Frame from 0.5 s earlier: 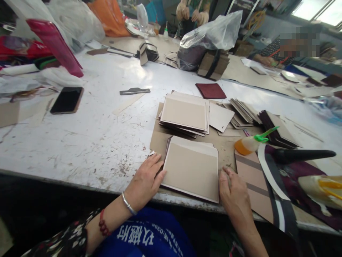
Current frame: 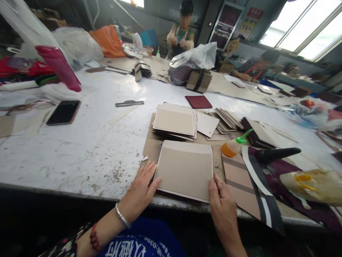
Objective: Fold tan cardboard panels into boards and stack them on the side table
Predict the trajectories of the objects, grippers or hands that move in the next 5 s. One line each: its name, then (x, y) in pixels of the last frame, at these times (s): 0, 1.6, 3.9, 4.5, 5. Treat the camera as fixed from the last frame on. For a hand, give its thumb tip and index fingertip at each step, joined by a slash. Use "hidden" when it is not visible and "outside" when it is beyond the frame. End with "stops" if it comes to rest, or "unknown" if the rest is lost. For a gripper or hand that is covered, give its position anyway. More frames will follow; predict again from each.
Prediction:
tan cardboard panel: hidden hidden hidden (191, 131) (184, 171)

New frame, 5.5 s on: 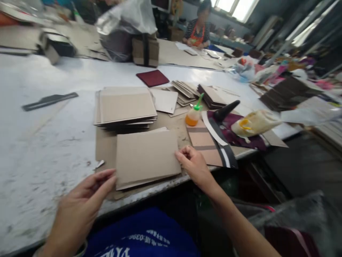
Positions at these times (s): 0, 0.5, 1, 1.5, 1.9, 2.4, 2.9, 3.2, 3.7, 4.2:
right hand: (176, 153)/(180, 158) (171, 153)/(177, 158) stops

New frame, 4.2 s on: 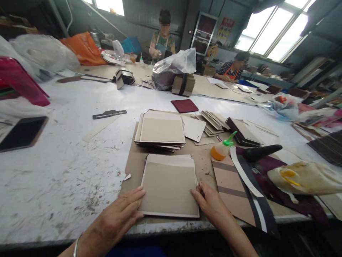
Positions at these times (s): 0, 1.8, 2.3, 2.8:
tan cardboard panel: (169, 189) hidden (166, 127) (160, 126)
pale slotted backing panel: (169, 184) hidden (166, 122) (160, 123)
pile of pale slotted panels: hidden (148, 172) (148, 172) (171, 185)

